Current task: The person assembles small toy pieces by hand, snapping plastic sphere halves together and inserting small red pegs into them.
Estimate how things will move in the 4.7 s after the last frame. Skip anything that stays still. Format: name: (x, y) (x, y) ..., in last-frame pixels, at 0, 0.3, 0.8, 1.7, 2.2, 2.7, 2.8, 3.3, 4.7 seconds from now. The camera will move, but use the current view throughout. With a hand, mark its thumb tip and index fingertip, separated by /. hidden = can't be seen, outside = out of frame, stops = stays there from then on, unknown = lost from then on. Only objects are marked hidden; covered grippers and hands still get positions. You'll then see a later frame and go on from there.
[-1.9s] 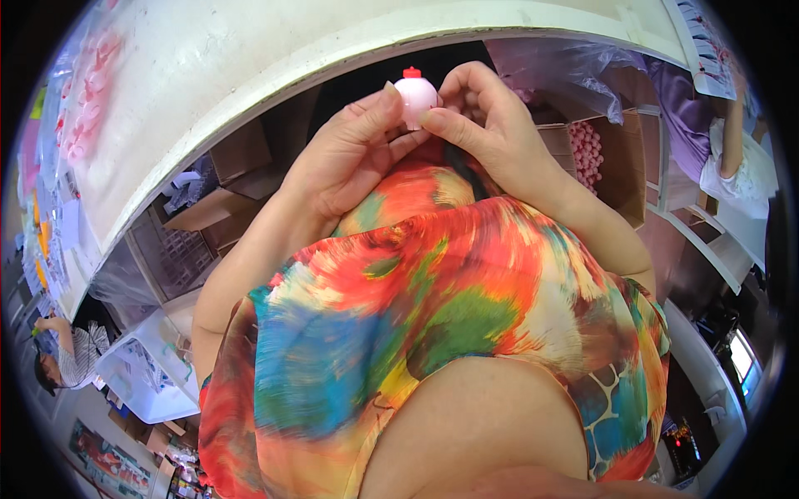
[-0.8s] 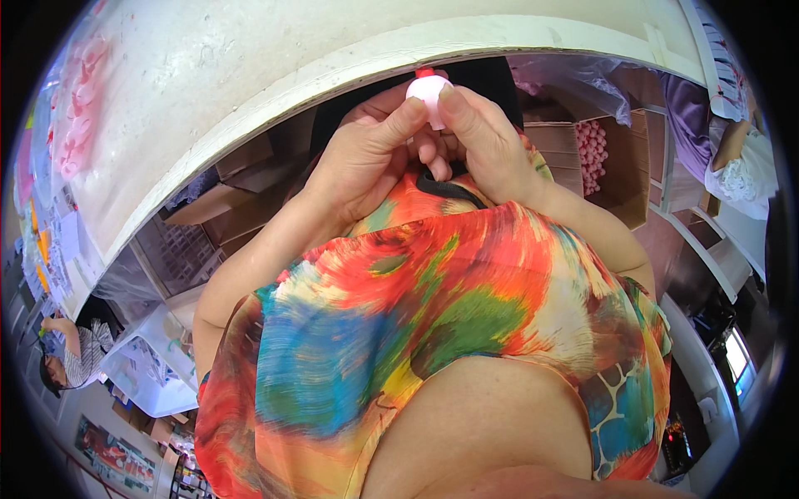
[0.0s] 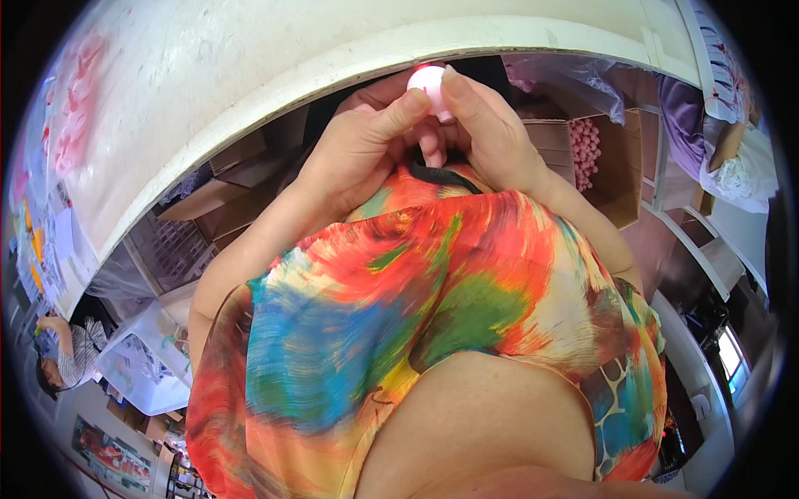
pink toy sphere with red cap: (431, 90) (441, 110) (443, 117) (391, 9) outside outside outside outside outside
left hand: (421, 96)/(447, 101) (427, 124)/(433, 80) (421, 144)/(420, 77) (379, 35)/outside (336, 7)/outside outside outside outside outside
right hand: (455, 74)/(417, 109) (439, 143)/(430, 96) (430, 137)/(451, 84) (416, 11)/outside outside outside outside outside outside

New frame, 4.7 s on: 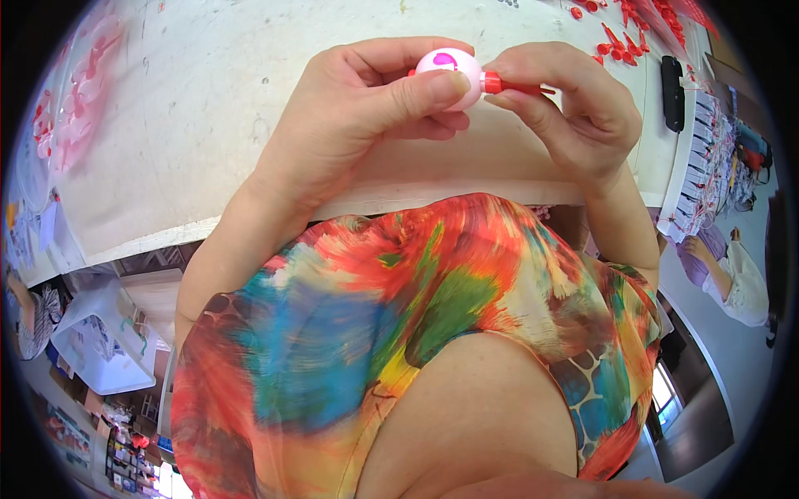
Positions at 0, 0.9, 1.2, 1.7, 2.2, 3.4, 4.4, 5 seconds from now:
red pointed peg: (499, 84) (487, 90) (474, 73) hidden hidden hidden hidden hidden
plain pink sphere half: outside outside outside outside outside (454, 41) (481, 22) (480, 25)
pink sphere half with magenta print: outside outside outside outside outside outside (425, 11) (417, 8)
left hand: (459, 78)/(461, 56) (456, 96)/(460, 61) (452, 85)/(453, 50) unknown
right hand: (501, 102)/(502, 79) (490, 86)/(489, 101) (491, 73)/(489, 95) (486, 79)/(483, 74) (473, 81)/(471, 76) (481, 59)/(477, 33) (499, 27)/(504, 1) (498, 40)/(497, 15)

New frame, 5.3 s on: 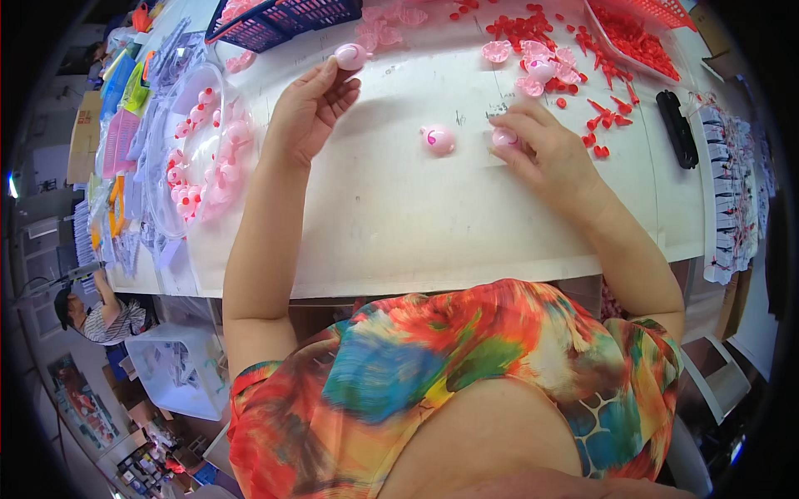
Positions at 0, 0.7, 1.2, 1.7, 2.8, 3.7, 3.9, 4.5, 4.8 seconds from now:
pink sphere half: (351, 56) (464, 122) stops
small cluster of pink sphere halves: (391, 22) (392, 23) (391, 35) (448, 50) (427, 63) stops
left hand: (331, 63)/(347, 60) (379, 50)/(375, 26) (362, 28)/(366, 15) (434, 32)/(435, 13) (269, 13)/outside outside outside outside outside
right hand: (506, 151)/(504, 131) (507, 145)/(507, 128) (506, 144)/(507, 127) (508, 150)/(509, 131) outside outside outside outside outside

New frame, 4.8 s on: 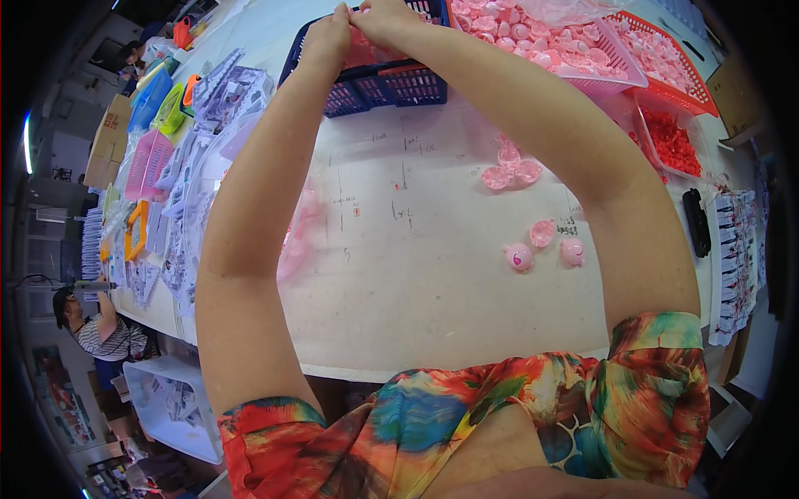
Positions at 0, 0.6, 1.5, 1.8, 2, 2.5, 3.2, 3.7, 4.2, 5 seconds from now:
plain pink sphere half: (572, 252) (572, 252) (572, 252) (572, 252) (572, 252) (572, 252) (570, 242) (572, 251) (516, 275) (508, 302)
pink sphere half with magenta print: hidden hidden hidden hidden hidden (472, 264) (472, 264) (453, 264) (467, 276) (484, 278)
handful of pink sphere halves: (360, 40) (365, 30) (387, 132) (397, 187) (405, 196) (429, 238) stops
left hand: (340, 8)/(345, 27) outside/(343, 8) (309, 8)/(340, 13) (360, 135)/(383, 138) (377, 155)/(393, 153) (407, 180)/(408, 157) (559, 489)/(565, 485) (445, 276)/(457, 254) (461, 287)/(459, 251) (482, 281)/(479, 252)
right hand: (350, 11)/(365, 12) outside (332, 5)/outside (382, 138)/(402, 105) (395, 157)/(411, 138) (492, 159)/(490, 140) (572, 243)/(579, 227) (565, 255)/(569, 235) (510, 274)/(512, 253) (514, 302)/(500, 286)

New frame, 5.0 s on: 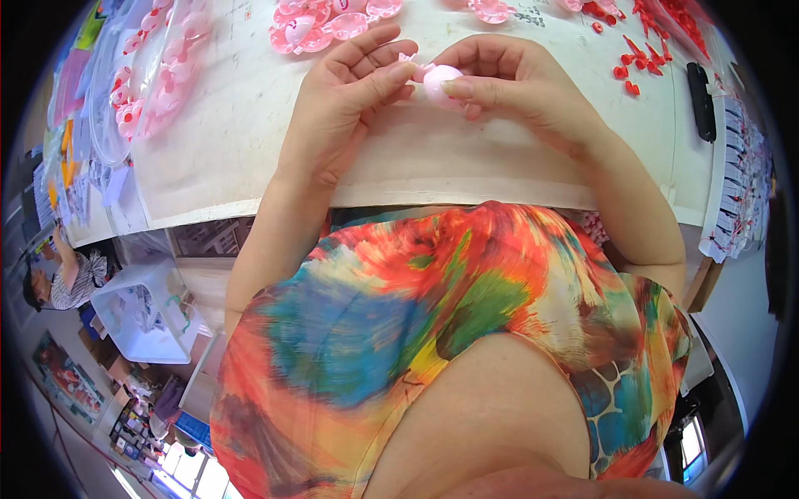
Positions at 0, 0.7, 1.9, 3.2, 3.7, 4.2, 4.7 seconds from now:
plain pink sphere half: (443, 85) (461, 76) (457, 65) (439, 85) (441, 75) (439, 68) (401, 57)
pink sphere half with magenta print: (461, 31) (461, 31) (461, 31) (461, 31) (461, 31) (461, 31) outside
pink sphere half with magenta print: (413, 67) (411, 53) (429, 65) (418, 85) (422, 79) hidden hidden
left hand: (406, 66)/(408, 38) (396, 51)/(395, 16) (433, 84)/(426, 33) (426, 101)/(423, 55) (435, 100)/(426, 57) (441, 90)/(432, 46) (415, 74)/(406, 36)
right hand: (454, 89)/(435, 76) (477, 81)/(453, 60) (482, 62)/(456, 50) (461, 81)/(453, 74) (460, 76)/(455, 75) (471, 57)/(473, 53) (454, 0)/outside

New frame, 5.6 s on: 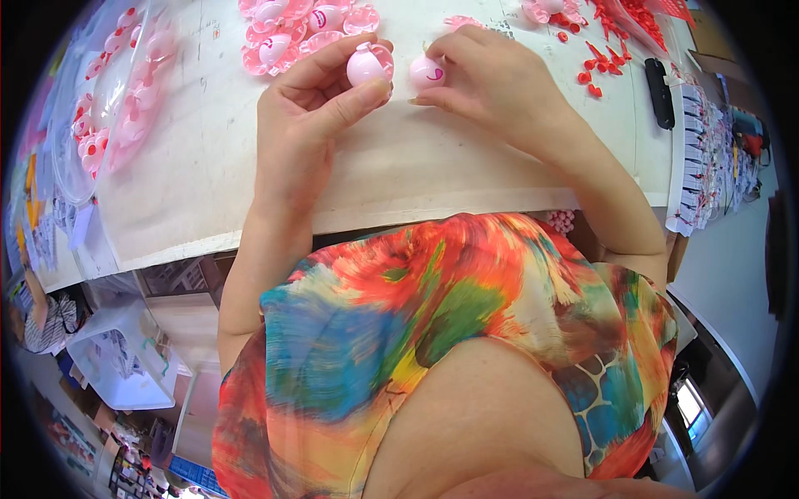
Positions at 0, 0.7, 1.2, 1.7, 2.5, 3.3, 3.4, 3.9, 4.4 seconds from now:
plain pink sphere half: (366, 69) (385, 73) (392, 76) (395, 78) (400, 88) (380, 86) (385, 83) (393, 84) (398, 91)
pink sphere half with magenta print: (427, 72) (432, 67) (422, 74) (424, 77) (418, 94) (397, 88) (402, 86) (413, 79) (418, 88)
pink sphere half with magenta print: (382, 61) (402, 65) hidden hidden hidden hidden hidden hidden hidden
left hand: (379, 86)/(371, 41) (398, 92)/(387, 45) (400, 96)/(395, 47) (405, 100)/(398, 48) (389, 97)/(392, 62) (371, 88)/(376, 55) (378, 89)/(380, 56) (389, 84)/(394, 55) (395, 95)/(402, 59)
right hand: (436, 86)/(444, 60) (438, 85)/(437, 41) (434, 92)/(427, 53) (435, 95)/(427, 53) (433, 106)/(430, 69) (578, 23)/(574, 14) (565, 24)/(562, 13) (545, 37)/(539, 31) (482, 72)/(495, 76)

